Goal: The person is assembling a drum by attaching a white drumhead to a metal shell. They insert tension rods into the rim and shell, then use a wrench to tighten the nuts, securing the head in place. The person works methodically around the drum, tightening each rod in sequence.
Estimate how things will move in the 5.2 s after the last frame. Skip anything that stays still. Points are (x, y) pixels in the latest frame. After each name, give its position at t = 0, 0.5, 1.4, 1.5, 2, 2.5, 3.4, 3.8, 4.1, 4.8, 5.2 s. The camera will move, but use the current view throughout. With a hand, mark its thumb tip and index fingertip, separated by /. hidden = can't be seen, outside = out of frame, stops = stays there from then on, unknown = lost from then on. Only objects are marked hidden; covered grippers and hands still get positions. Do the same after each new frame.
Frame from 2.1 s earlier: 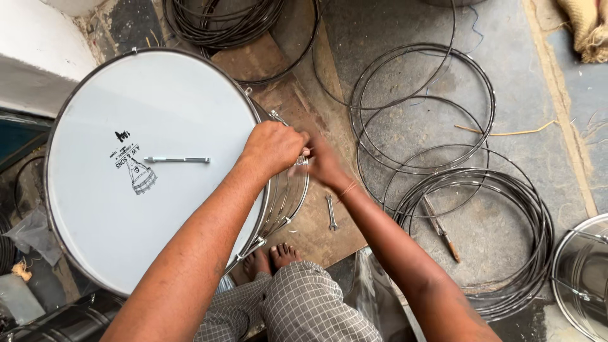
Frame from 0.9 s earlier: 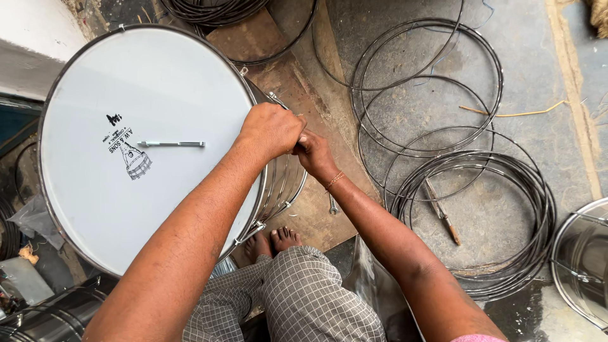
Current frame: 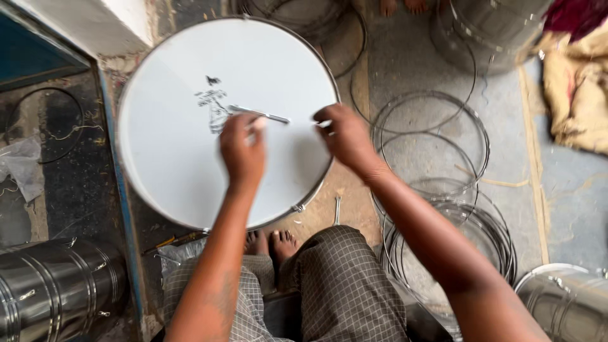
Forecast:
steel drum with white drumhead: (228, 125) (228, 125) (228, 125) (228, 125) (228, 125) (228, 125) (228, 125) (228, 125) (228, 125) (267, 128) (284, 132)
hooked metal tension rod: (259, 114) (240, 118) (206, 126) (206, 126) (218, 129) (229, 130) (215, 130) (198, 128) (249, 144) hidden hidden
left hand: (267, 128)/(262, 122) (249, 151)/(240, 148) (207, 131)/(208, 134) (207, 131)/(209, 135) (222, 137)/(219, 141) (227, 142)/(224, 144) (222, 137)/(217, 142) (215, 136)/(212, 142) (247, 148)/(241, 147) (112, 148)/(125, 135) (135, 128)/(137, 120)
right hand: (321, 130)/(320, 118) (225, 142)/(221, 134) (246, 151)/(227, 132) (247, 150)/(227, 138) (226, 162)/(236, 152) (235, 168)/(247, 154) (232, 167)/(244, 153) (239, 162)/(248, 152) (239, 130)/(245, 130) (367, 105)/(359, 106) (374, 106)/(365, 109)

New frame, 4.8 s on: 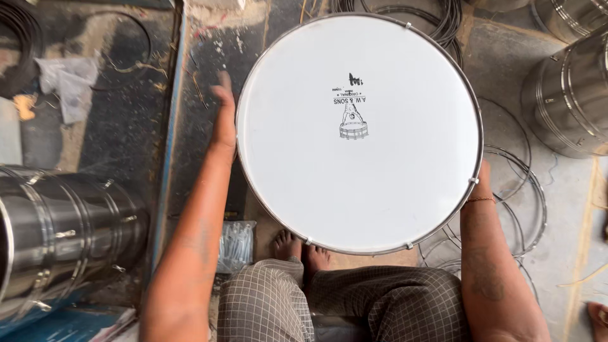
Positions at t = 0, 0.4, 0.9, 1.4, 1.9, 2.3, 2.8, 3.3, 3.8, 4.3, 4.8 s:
steel drum with white drumhead: (359, 134) (352, 136) (348, 139) (334, 135) (325, 126) (307, 110) (359, 120) (371, 120) (342, 117) (321, 130) (322, 132)
hooked metal tension rod: hidden hidden hidden (484, 144) (458, 176) (467, 217) (468, 176) (470, 147) (440, 146) (443, 150) (443, 150)
left hand: (184, 89)/(194, 76) (213, 75)/(210, 63) (225, 86)/(225, 73) (232, 119)/(227, 115) (219, 72)/(212, 67) (228, 54)/(216, 34) (408, 178)/(415, 157) (433, 174)/(439, 157) (427, 173)/(433, 154) (188, 71)/(180, 68) (199, 93)/(194, 73)
right hand: (464, 149)/(450, 145) (464, 150)/(450, 148) (466, 153)/(448, 150) (466, 138)/(457, 138) (437, 165)/(431, 160) (456, 198)/(438, 204) (447, 168)/(442, 167) (447, 149)/(452, 145) (424, 154)/(429, 149) (429, 192)/(414, 188) (421, 194)/(410, 190)

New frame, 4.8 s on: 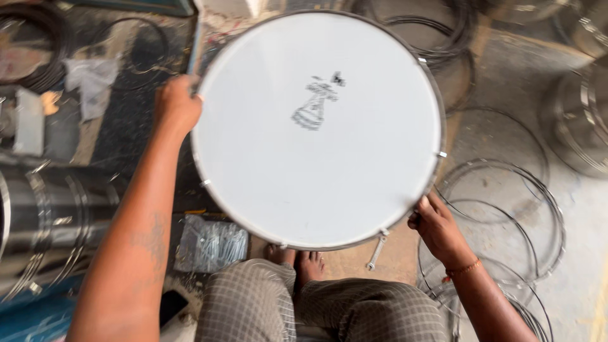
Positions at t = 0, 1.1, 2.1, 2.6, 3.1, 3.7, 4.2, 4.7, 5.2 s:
steel drum with white drumhead: (317, 131) (334, 124) (343, 124) (345, 124) (336, 134) (380, 187) (365, 176) (390, 153) (359, 138)
hooked metal tension rod: (442, 155) (422, 172) (425, 169) (423, 169) (419, 168) (398, 156) (394, 148) (429, 172) (425, 169)
left hand: (202, 92)/(198, 74) (435, 168)/(430, 157) (431, 168)/(432, 158) (429, 168)/(430, 158) (430, 156)/(424, 152) (411, 153)/(402, 143) (396, 143)/(387, 134) (447, 162)/(437, 158) (442, 164)/(438, 156)
right hand: (420, 198)/(410, 193) (404, 174)/(414, 168) (399, 167)/(411, 154) (398, 166)/(410, 150) (405, 163)/(414, 150) (390, 169)/(404, 153) (428, 157)/(424, 148) (422, 168)/(430, 157) (398, 170)/(406, 160)

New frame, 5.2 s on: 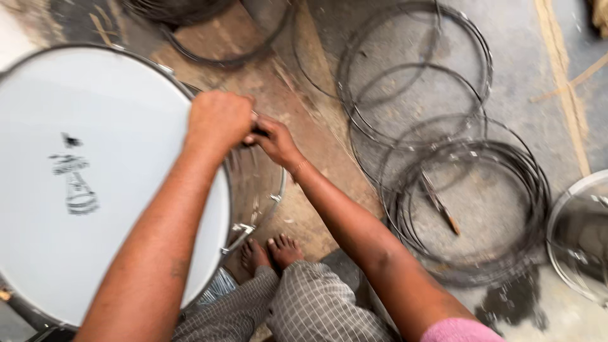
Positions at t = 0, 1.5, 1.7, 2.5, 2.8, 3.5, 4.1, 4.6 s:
steel drum with white drumhead: (109, 188) (114, 181) (117, 181) (127, 185) (169, 154) stops
hooked metal tension rod: (254, 128) (261, 125) (264, 120) hidden hidden hidden hidden hidden
bunch of metal tension rods: hidden hidden hidden hidden hidden (216, 276) (220, 264) (220, 262)
left hand: (249, 119)/(242, 113) (253, 124)/(246, 117) (263, 120)/(244, 116) (40, 258)/(19, 266) (152, 277)/(149, 282) (196, 275)/(194, 280) (226, 259)/(216, 260) (226, 264)/(218, 266)
right hand: (246, 141)/(246, 126) (251, 132)/(251, 123) (257, 125)/(251, 122) (294, 207)/(286, 192) (207, 273)/(162, 235) (266, 256)/(217, 238) (265, 241)/(222, 233) (272, 234)/(226, 228)

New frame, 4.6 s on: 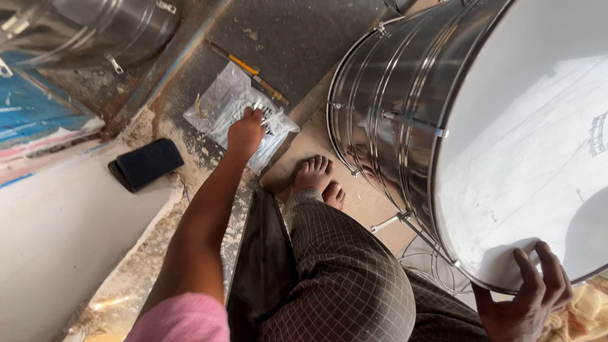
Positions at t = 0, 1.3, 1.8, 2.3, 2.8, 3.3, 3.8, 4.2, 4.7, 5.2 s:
steel drum with white drumhead: (494, 143) (494, 143) (494, 143) (494, 143) (494, 143) (494, 143) (494, 143) (485, 91) (528, 88) (538, 77)
bunch of metal tension rods: (261, 119) (550, 127) outside stops
hooked metal tension rod: hidden (583, 59) outside outside outside outside outside (520, 255) (606, 236) outside
left hand: (264, 129)/(257, 118) (574, 73)/(555, 66) outside outside outside outside outside/(600, 207) outside (451, 37)/(430, 30) (488, 167)/(469, 160)
right hand: (475, 273)/(522, 252) (505, 265)/(542, 230) outside (576, 224)/(594, 206) (579, 241)/outside (554, 222)/(569, 214) (587, 229)/(587, 212) (501, 263)/(495, 266) (574, 231)/(567, 234) outside

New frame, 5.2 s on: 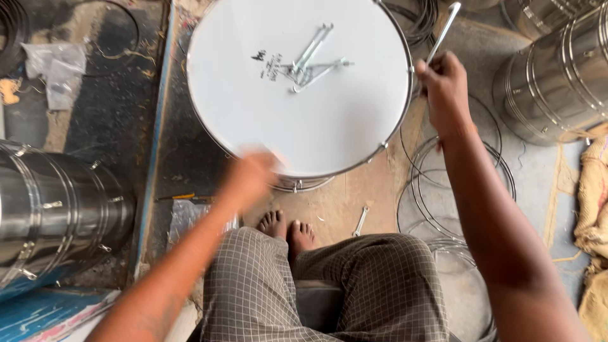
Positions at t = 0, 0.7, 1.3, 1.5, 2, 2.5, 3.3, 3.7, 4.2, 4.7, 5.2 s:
steel drum with white drumhead: (299, 84) (303, 82) (299, 71) (301, 73) (304, 73) (299, 66) (337, 71) stops
hooked metal tension rod: (440, 40) (422, 103) (379, 159) (368, 162) (355, 164) (352, 168) (347, 174) (348, 173) (350, 169) (349, 168) (344, 168)
left hand: (273, 166)/(267, 168) (239, 148)/(232, 153) (353, 157)/(345, 154) (354, 155)/(345, 155) (358, 155)/(348, 155) (417, 145)/(419, 104) (402, 157)/(402, 125) (401, 156)/(397, 127) (399, 154)/(395, 125) stops
right hand: (417, 66)/(426, 71) (403, 119)/(410, 112) (373, 162)/(380, 161) (365, 163)/(374, 161) (352, 168)/(360, 162) (355, 184)/(354, 179) (341, 171)/(351, 166) (339, 171)/(350, 165) (342, 166)/(352, 160) stops

